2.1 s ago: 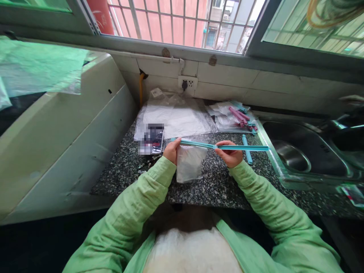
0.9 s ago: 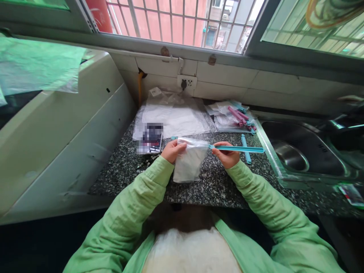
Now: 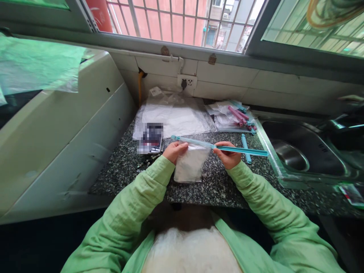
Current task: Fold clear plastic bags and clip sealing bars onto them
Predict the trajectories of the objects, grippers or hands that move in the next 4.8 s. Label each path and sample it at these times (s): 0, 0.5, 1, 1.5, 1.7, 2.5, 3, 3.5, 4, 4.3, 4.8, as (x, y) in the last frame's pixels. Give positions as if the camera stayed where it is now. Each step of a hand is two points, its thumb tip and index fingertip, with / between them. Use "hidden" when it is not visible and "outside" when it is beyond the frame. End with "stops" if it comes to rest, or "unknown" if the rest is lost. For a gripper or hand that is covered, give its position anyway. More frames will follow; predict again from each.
light blue sealing bar: (214, 147) (213, 148) (211, 150) (212, 149) (212, 150) (198, 146) (194, 146) stops
left hand: (191, 144)/(187, 148) (190, 142)/(188, 145) (188, 142)/(186, 144) (190, 142)/(187, 143) (191, 143)/(188, 144) (192, 144)/(189, 146) (191, 145)/(187, 147) (191, 143)/(190, 148) (192, 146)/(190, 148) (191, 145)/(187, 147) (190, 151)/(190, 150)
right hand: (213, 149)/(216, 146) (212, 151)/(213, 147) (210, 151)/(212, 149) (213, 150)/(214, 148) (213, 152)/(213, 148) (213, 153)/(211, 148) (210, 154)/(207, 150) stops

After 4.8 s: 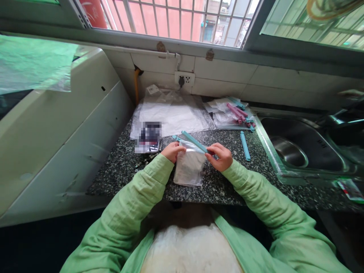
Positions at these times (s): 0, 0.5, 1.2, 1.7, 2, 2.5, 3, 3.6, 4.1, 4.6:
folded clear plastic bag: (189, 165) (188, 164) (188, 165) (187, 167) (186, 168) (187, 168) (186, 169) (187, 167) (186, 167) (187, 175)
light blue sealing bar: (193, 142) (191, 144) (191, 144) (191, 145) (190, 146) (189, 146) (188, 146) (190, 146) (191, 148) (195, 155)
left hand: (188, 150)/(188, 148) (189, 145)/(185, 145) (189, 147)/(184, 145) (189, 150)/(187, 144) (190, 150)/(188, 142) (189, 151)/(188, 143) (190, 151)/(188, 143) (186, 139)/(182, 146) (184, 139)/(181, 145) (194, 148)/(185, 151)
right hand: (206, 154)/(205, 151) (206, 155)/(204, 151) (206, 154)/(204, 151) (206, 154)/(204, 151) (206, 155)/(204, 152) (205, 155)/(203, 151) (205, 155)/(201, 152) (205, 155)/(202, 153) (203, 156)/(203, 149) (198, 163)/(202, 163)

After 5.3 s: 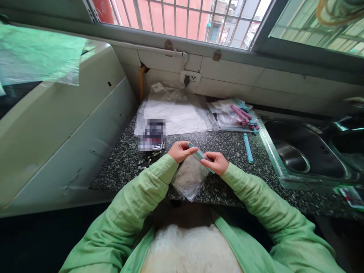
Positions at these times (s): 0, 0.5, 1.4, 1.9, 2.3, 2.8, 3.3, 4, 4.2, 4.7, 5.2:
folded clear plastic bag: (191, 176) (190, 176) (195, 172) (198, 168) (200, 165) (202, 162) (204, 159) (206, 158) (206, 158) (204, 162) (201, 168)
light blue sealing bar: (201, 155) (201, 156) (203, 149) (206, 146) (208, 143) (210, 142) (212, 140) (214, 139) (214, 138) (211, 143) (207, 148)
left hand: (200, 149)/(191, 153) (200, 151)/(191, 154) (202, 152)/(193, 155) (203, 154)/(191, 157) (204, 154)/(191, 159) (203, 155)/(194, 160) (203, 156)/(193, 161) (203, 158)/(190, 162) (203, 160)/(192, 163) (202, 158)/(193, 162) (203, 159)/(195, 162)
right hand: (200, 161)/(205, 164) (200, 161)/(206, 164) (205, 154)/(206, 156) (208, 151)/(208, 153) (210, 149)/(211, 151) (212, 147)/(213, 149) (214, 145)/(215, 148) (215, 143)/(217, 144) (215, 144)/(217, 145) (213, 147)/(215, 148) (209, 152)/(210, 152)

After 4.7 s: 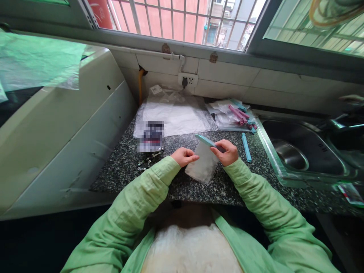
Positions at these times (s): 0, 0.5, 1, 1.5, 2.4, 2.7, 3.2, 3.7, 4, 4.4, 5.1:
folded clear plastic bag: (202, 162) (200, 167) (198, 172) (200, 164) (199, 154) (198, 151) (196, 146) (195, 146) (196, 147) (200, 157) (202, 161)
light blue sealing bar: (209, 143) (205, 148) (201, 151) (199, 144) (194, 136) (191, 135) (188, 131) (187, 130) (189, 132) (197, 141) (201, 144)
left hand: (201, 158)/(192, 162) (202, 158)/(194, 162) (202, 156)/(192, 160) (196, 145)/(189, 146) (190, 138)/(185, 140) (187, 137)/(183, 138) (184, 135)/(179, 137) (183, 134)/(178, 136) (184, 136)/(180, 138) (195, 143)/(187, 145) (199, 149)/(193, 150)
right hand: (211, 147)/(213, 148) (207, 152)/(209, 152) (204, 155)/(206, 154) (208, 150)/(209, 145) (206, 151)/(208, 154) (207, 151)/(209, 154) (208, 152)/(209, 154) (207, 152)/(208, 155) (207, 153)/(210, 156) (213, 146)/(215, 137) (212, 147)/(211, 144)

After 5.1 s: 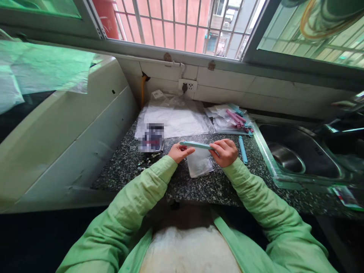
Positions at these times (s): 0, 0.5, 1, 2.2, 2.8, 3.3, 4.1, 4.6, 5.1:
folded clear plastic bag: (200, 162) (218, 133) (226, 118) (223, 115) stops
light blue sealing bar: (198, 146) (223, 119) (234, 110) stops
large clear plastic bag: (174, 115) (174, 115) (174, 115) (174, 115) (170, 112) (176, 108) (211, 94) (213, 100) (206, 132)
left hand: (197, 150)/(191, 152) (212, 137)/(210, 140) (220, 117)/(219, 119) (152, 117)/(151, 119) (147, 120)/(145, 121) (152, 113)/(151, 114) (191, 98)/(192, 88) (182, 102)/(182, 98) (188, 121)/(187, 122)
right hand: (209, 149)/(208, 146) (229, 127)/(230, 125) (237, 114)/(239, 114) (172, 119)/(174, 123) (173, 112)/(172, 114) (186, 92)/(186, 94) (227, 66)/(226, 66) (242, 92)/(240, 96) (254, 142)/(249, 144)

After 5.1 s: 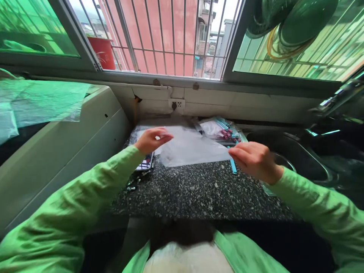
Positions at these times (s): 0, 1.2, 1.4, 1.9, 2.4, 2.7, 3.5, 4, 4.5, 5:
large clear plastic bag: (191, 148) (187, 197) (188, 199) (190, 200) (181, 194) (180, 193) (187, 195) (189, 194) stops
left hand: (173, 139)/(173, 139) (136, 234)/(144, 225) (141, 221)/(146, 225) (152, 238)/(149, 246) (153, 237)/(153, 245) (153, 235)/(153, 244) (148, 235)/(149, 247) (149, 238)/(148, 251) (138, 243)/(144, 245) (146, 228)/(150, 225)
right hand: (232, 154)/(229, 156) (221, 240)/(221, 236) (220, 194)/(216, 187) (209, 172)/(210, 168) (162, 145)/(163, 142) (163, 143)/(164, 142) (185, 149)/(184, 147) (213, 166)/(211, 164) (226, 177)/(224, 172) (241, 217)/(236, 207)

